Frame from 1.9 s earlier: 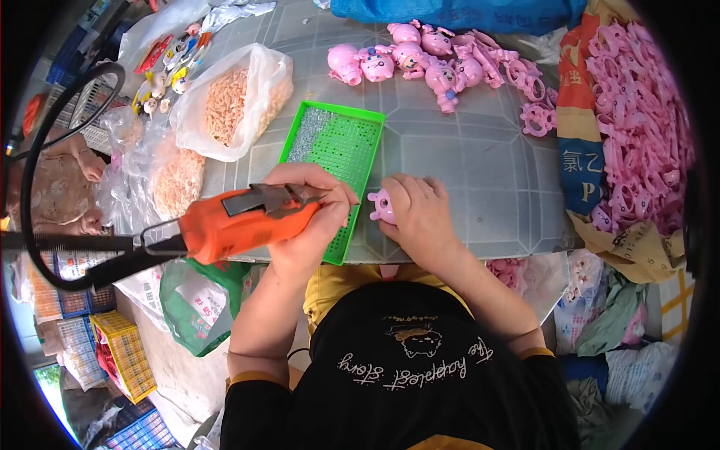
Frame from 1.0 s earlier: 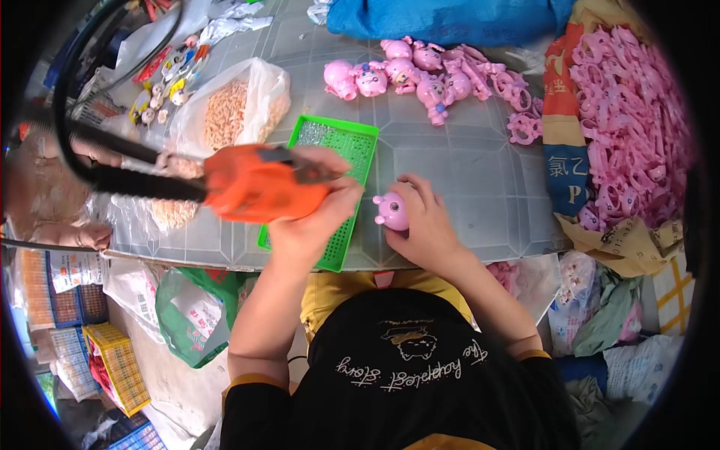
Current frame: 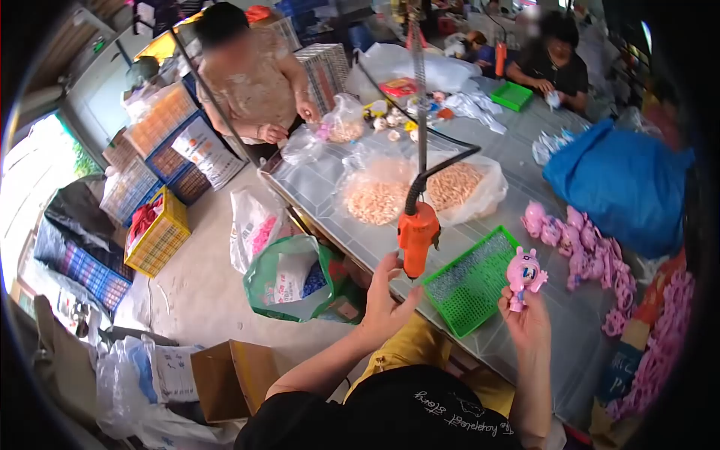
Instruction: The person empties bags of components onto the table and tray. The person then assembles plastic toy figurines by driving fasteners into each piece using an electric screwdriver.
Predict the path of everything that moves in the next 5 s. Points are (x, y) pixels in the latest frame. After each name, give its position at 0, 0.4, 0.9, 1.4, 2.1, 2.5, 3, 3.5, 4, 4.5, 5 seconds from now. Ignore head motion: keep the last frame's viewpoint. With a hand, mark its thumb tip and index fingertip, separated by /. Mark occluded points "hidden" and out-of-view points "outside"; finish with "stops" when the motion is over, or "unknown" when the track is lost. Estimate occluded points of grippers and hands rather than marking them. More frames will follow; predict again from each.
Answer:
orange electric screwdriver: (417, 237) (454, 240) stops
pink toy figurine: (523, 277) (482, 217) (388, 174) (366, 148) (376, 142) (432, 159) (515, 203) (557, 438) hidden hidden hidden
left hand: (416, 288)/(397, 253) (380, 329)/(373, 314) (420, 310)/(406, 299) (415, 307)/(406, 299) (412, 311)/(407, 307) (417, 313)/(407, 305) (426, 316)/(423, 303) (421, 320)/(421, 307) (427, 320)/(425, 307) (393, 347)/(393, 331) (419, 357)/(417, 342)
right hand: (529, 286)/(522, 271) (484, 235)/(480, 216) (389, 184)/(386, 178) (365, 166)/(367, 144) (372, 160)/(384, 127) (424, 185)/(429, 156) (509, 223)/(514, 205) (565, 438)/(564, 424) (511, 447)/(521, 445) (592, 427)/(590, 415) unknown

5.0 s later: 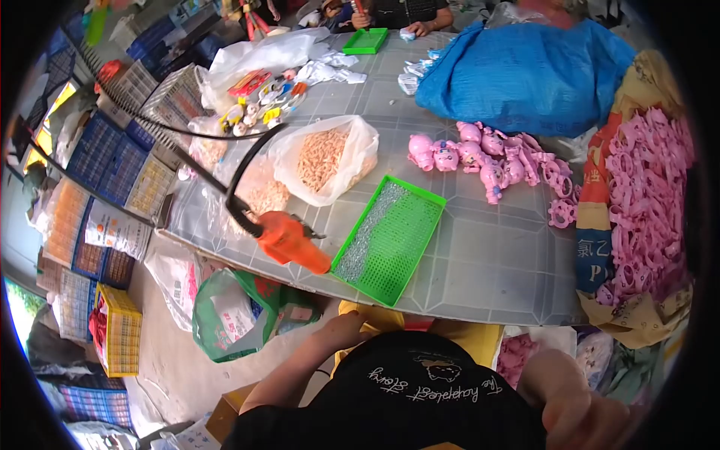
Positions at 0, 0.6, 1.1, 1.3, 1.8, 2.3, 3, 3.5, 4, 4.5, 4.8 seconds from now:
orange electric screwdriver: (291, 243) (291, 243) (291, 243) (291, 243) (291, 243) (291, 243) (291, 243) (291, 243) (290, 236) (339, 224) (336, 231)
pink toy figurine: (492, 179) (492, 179) (492, 179) (492, 179) (492, 179) (492, 179) (492, 179) (492, 177) (461, 256) (452, 260) (445, 267)
left hand: (370, 335)/(364, 321) (377, 332)/(375, 315) (381, 333)/(374, 314) (380, 333)/(373, 313) (381, 332)/(373, 311) (378, 331)/(373, 313) (379, 331)/(374, 316) (362, 341)/(356, 330) (299, 264)/(287, 214) (373, 246)/(366, 215) (373, 241)/(366, 225)

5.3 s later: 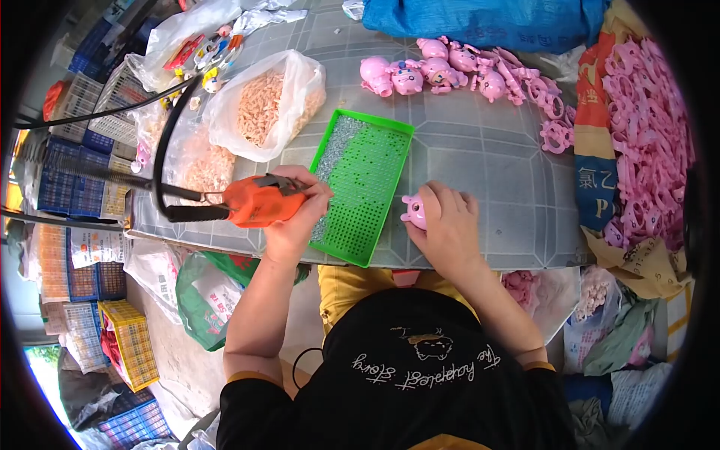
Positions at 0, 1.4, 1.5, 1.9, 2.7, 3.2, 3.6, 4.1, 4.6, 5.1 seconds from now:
orange electric screwdriver: (268, 200) (359, 182) (324, 181) (269, 185) (251, 214) (312, 196) (323, 181) (280, 196) (269, 208) (306, 209)
pink toy figurine: (422, 210) (427, 217) (424, 211) (426, 215) (427, 213) (429, 212) (429, 213) (440, 209) (428, 199) (427, 199)
left hand: (321, 197)/(309, 180) (422, 207)/(417, 186) (404, 203)/(395, 177) (330, 188)/(315, 168) (339, 201)/(323, 177) (403, 204)/(394, 183) (398, 200)/(393, 172) (341, 196)/(329, 178) (336, 202)/(322, 183) (407, 209)/(396, 178)
right hand: (413, 221)/(425, 191) (413, 224)/(425, 192) (413, 225)/(425, 192) (418, 229)/(420, 199) (417, 229)/(424, 193) (417, 229)/(424, 195) (424, 233)/(423, 200) (437, 219)/(455, 182) (424, 214)/(431, 188) (425, 210)/(432, 197)

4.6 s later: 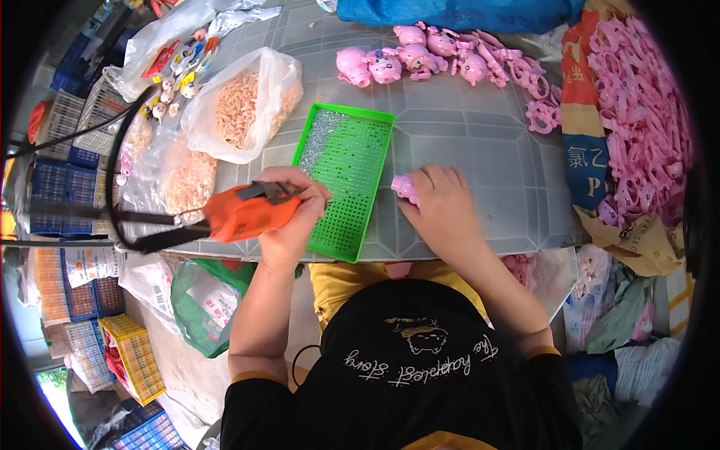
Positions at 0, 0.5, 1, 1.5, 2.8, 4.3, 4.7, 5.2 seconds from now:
orange electric screwdriver: (253, 210) (307, 205) (320, 203) (328, 173) (237, 198) (249, 207) (251, 218) (243, 238)
pink toy figurine: (412, 189) (409, 189) (407, 187) (408, 193) (406, 198) (535, 280) hidden hidden
left hand: (316, 200)/(300, 181) (389, 201)/(375, 170) (397, 200)/(388, 180) (390, 186)/(372, 159) (289, 190)/(277, 173) (320, 199)/(305, 169) (321, 210)/(304, 182) (307, 221)/(292, 202)
right hand: (410, 205)/(415, 177) (411, 200)/(417, 186) (413, 203)/(417, 184) (408, 207)/(415, 188) (406, 211)/(408, 189) (523, 299)/(534, 283) (528, 191)/(527, 172) (482, 80)/(489, 52)

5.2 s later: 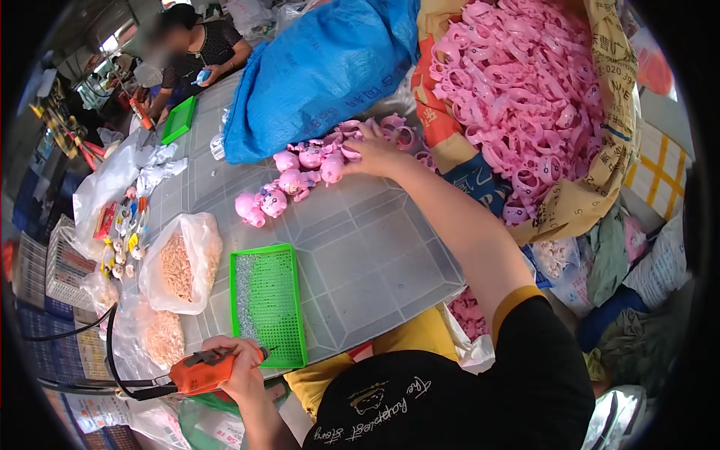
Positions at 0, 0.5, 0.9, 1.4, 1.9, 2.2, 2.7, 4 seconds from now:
orange electric screwdriver: (206, 370) (204, 365) (209, 362) (203, 361) (214, 349) (199, 342) (197, 357) (207, 334)
pink toy figurine: (332, 168) (330, 168) (317, 182) (359, 228) (353, 248) (343, 280) (356, 277) (325, 303)
pink toy figurine: (311, 156) (311, 156) (309, 167) (328, 201) stops
left hand: (242, 350)/(227, 341) (243, 346)/(226, 337) (248, 348)/(227, 339) (245, 358)/(215, 349) (247, 338)/(213, 334) (234, 330)/(207, 324) (240, 344)/(216, 326) (242, 322)/(229, 313)
right hand: (350, 174)/(349, 144) (332, 157)/(325, 141) (305, 184)/(303, 159) (355, 254)/(340, 230) (355, 271)/(342, 256) (348, 307)/(333, 292) (391, 278)/(379, 243) (331, 314)/(318, 296)

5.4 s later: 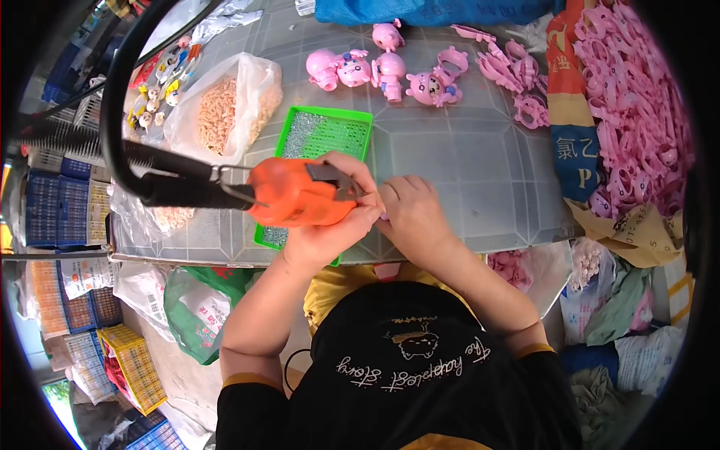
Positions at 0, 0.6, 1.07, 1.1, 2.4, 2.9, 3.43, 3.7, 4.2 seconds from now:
orange electric screwdriver: (304, 191) (230, 204) (229, 214) (225, 217) (236, 199) (241, 202) (244, 222) (264, 211) (245, 204)
pink toy figurine: (387, 210) (381, 208) (378, 209) (377, 209) (394, 207) (387, 199) (377, 198) stops
left hand: (366, 212)/(359, 185) (287, 196)/(272, 178) (287, 200)/(270, 180) (287, 201)/(269, 181) (298, 194)/(283, 173) (299, 195)/(284, 173) (328, 211)/(305, 182) (342, 207)/(327, 181) (328, 196)/(311, 170)
right hand: (380, 219)/(383, 199) (381, 223)/(379, 198) (380, 225)/(378, 199) (381, 225)/(378, 199) (411, 223)/(391, 206) (389, 218)/(386, 175) (377, 212)/(380, 177) stops

